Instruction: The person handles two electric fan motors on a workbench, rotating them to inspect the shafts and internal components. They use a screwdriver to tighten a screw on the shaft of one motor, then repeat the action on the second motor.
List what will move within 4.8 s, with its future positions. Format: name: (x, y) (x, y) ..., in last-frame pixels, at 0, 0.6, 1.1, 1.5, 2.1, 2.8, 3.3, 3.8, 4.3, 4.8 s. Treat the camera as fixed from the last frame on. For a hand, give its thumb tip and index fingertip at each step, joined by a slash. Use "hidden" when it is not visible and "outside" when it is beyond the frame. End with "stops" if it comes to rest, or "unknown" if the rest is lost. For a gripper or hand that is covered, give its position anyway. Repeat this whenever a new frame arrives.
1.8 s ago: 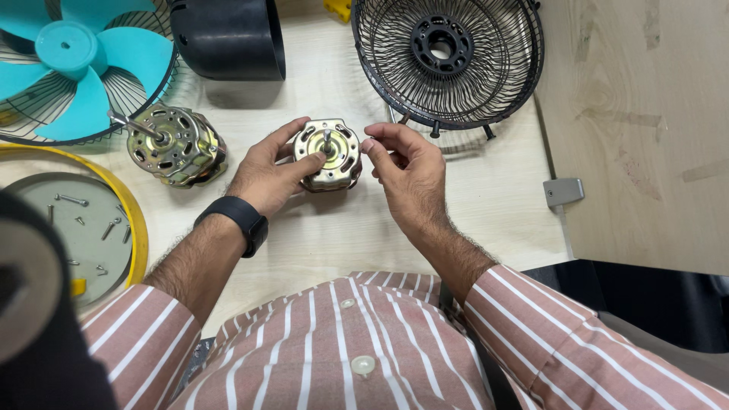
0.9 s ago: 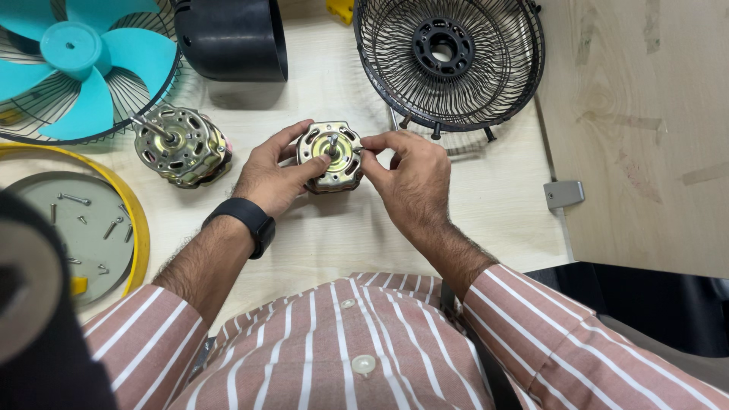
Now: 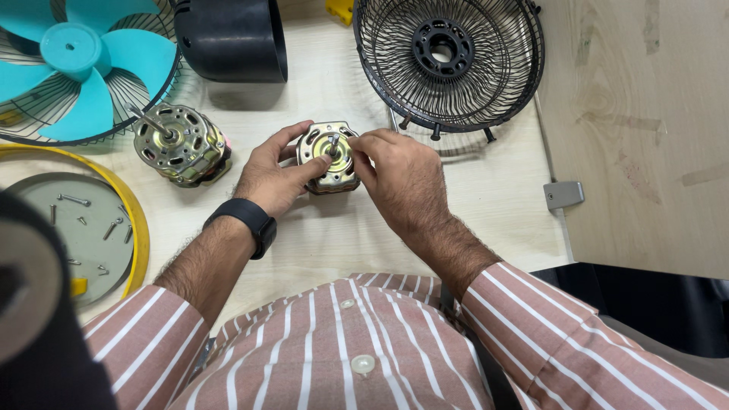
brass-coloured metal fan motor: (330, 157) (330, 159) (330, 159) (329, 159) (330, 162) (338, 182) (342, 181) (342, 180) (342, 181) (334, 188)
black-handled screwdriver: (394, 121) (394, 121) (394, 121) (394, 121) (394, 121) (394, 121) (404, 160) (394, 148) (409, 62) (334, 62)
left hand: (328, 161)/(309, 125) (328, 161)/(308, 125) (328, 162)/(308, 127) (328, 164)/(304, 131) (332, 170)/(300, 138) (343, 152)/(340, 143) (343, 152)/(341, 145) (342, 155)/(334, 149) (339, 158)/(337, 150) (343, 158)/(327, 146)
right hand: (353, 158)/(356, 147) (356, 152)/(362, 146) (353, 148)/(364, 151) (356, 154)/(360, 135) (352, 149)/(367, 149) (352, 156)/(352, 147) (392, 189)/(413, 155) (406, 165)/(408, 145) (387, 59)/(417, 1) (295, 82)/outside

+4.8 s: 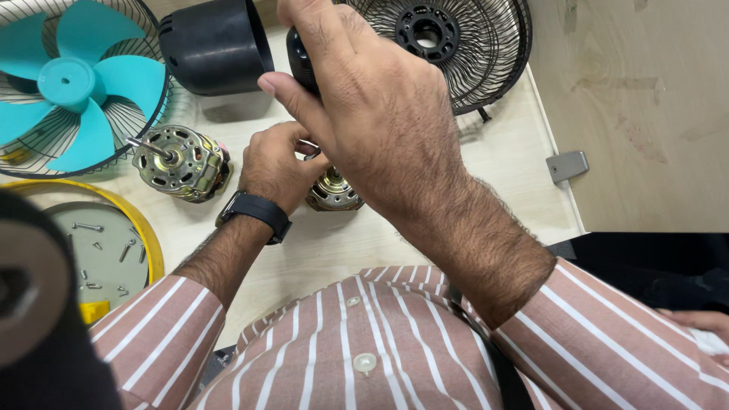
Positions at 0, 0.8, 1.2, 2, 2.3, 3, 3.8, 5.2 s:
black-handled screwdriver: (304, 63) (283, 69) (284, 70) (302, 67) (298, 70) (316, 58) (294, 57) (294, 40)
right hand: (273, 88)/outside (258, 109)/(281, 18) (260, 114)/(279, 21) (278, 115)/(302, 15) (274, 115)/(297, 14) (282, 107)/(311, 3) (264, 100)/outside (304, 76)/outside

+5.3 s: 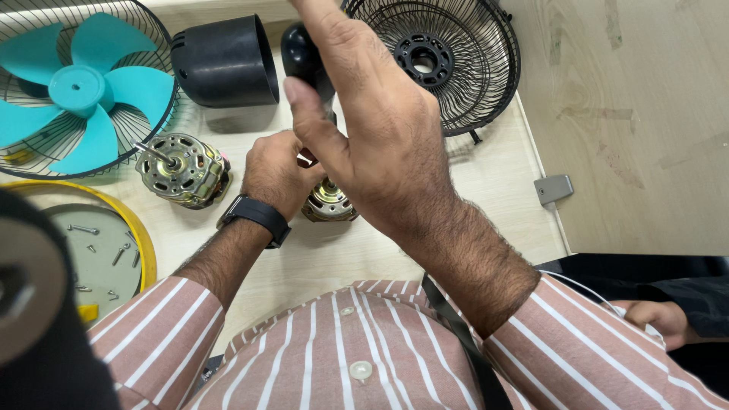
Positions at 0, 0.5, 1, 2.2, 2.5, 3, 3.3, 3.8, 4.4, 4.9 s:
black-handled screwdriver: (305, 63) (315, 82) (310, 81) (325, 81) (318, 89) (311, 80) (310, 82) (311, 75) (310, 78) (315, 73)
left hand: (332, 165)/(316, 157) (334, 168)/(328, 157) (333, 166)/(323, 158) (334, 167)/(329, 157) (329, 163)/(324, 153) (332, 166)/(329, 152) (329, 167)/(324, 158) (333, 166)/(330, 155) stops
right hand: (307, 93)/(310, 20) (297, 97)/(306, 34) (295, 95)/(298, 38) (304, 89)/(306, 41) (295, 99)/(303, 47) (292, 98)/(300, 50) (290, 97)/(299, 49) (298, 100)/(303, 44) (295, 93)/(299, 42) (300, 88)/(301, 40)

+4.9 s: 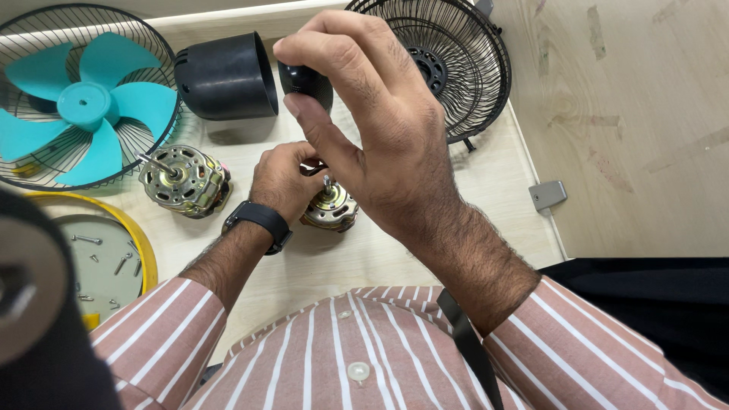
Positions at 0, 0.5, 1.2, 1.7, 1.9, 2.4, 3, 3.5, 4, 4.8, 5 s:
black-handled screwdriver: (306, 87) (301, 87) (298, 87) (306, 90) (302, 83) (320, 94) (315, 84) (309, 98) (314, 97) (325, 97) (324, 99)
left hand: (331, 175)/(329, 164) (334, 176)/(330, 166) (334, 176)/(329, 164) (335, 176)/(329, 167) (334, 175)/(328, 166) (334, 177)/(331, 167) (338, 180)/(335, 170) (339, 181)/(339, 171) (339, 181)/(343, 172) stops
right hand: (293, 100)/(292, 57) (295, 108)/(288, 61) (284, 103)/(284, 57) (289, 98)/(287, 55) (300, 95)/(284, 51) (286, 100)/(286, 53) (301, 95)/(298, 42) (315, 76)/(291, 38) (304, 78)/(296, 34) (320, 63)/(305, 31) (302, 71)/(296, 28)

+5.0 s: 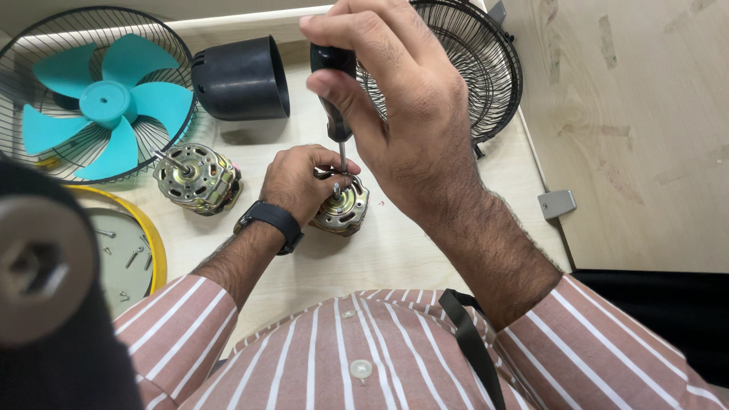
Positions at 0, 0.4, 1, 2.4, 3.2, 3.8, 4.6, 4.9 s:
black-handled screwdriver: (336, 102) (324, 101) (326, 101) (326, 105) (320, 109) (325, 106) (329, 100) (331, 105)
right hand: (316, 75)/(311, 34) (325, 70)/(300, 36) (326, 70)/(306, 30) (301, 85)/(302, 42) (296, 94)/(298, 53) (303, 76)/(309, 52) (318, 67)/(320, 38) (308, 70)/(317, 46)

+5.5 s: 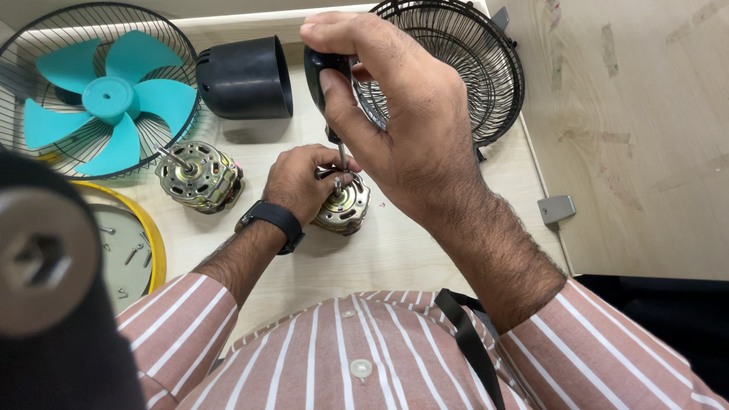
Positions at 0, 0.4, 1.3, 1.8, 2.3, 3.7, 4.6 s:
brass-coloured metal fan motor: (342, 204) (343, 204) (344, 203) (343, 200) (342, 202) (316, 186) (322, 181)
black-handled screwdriver: (328, 100) (331, 96) (332, 100) (341, 97) (350, 109) (315, 105) (309, 95)
left hand: (351, 180)/(354, 173) (351, 180)/(350, 174) (334, 183)/(353, 159) (361, 222)/(340, 162) (361, 223)/(347, 163) (339, 193)/(312, 139) (334, 211)/(317, 142)
right hand: (323, 78)/(317, 43) (328, 82)/(324, 54) (324, 79)/(313, 45) (321, 89)/(324, 35) (338, 86)/(342, 52) (305, 118)/(295, 67) (310, 77)/(298, 33)

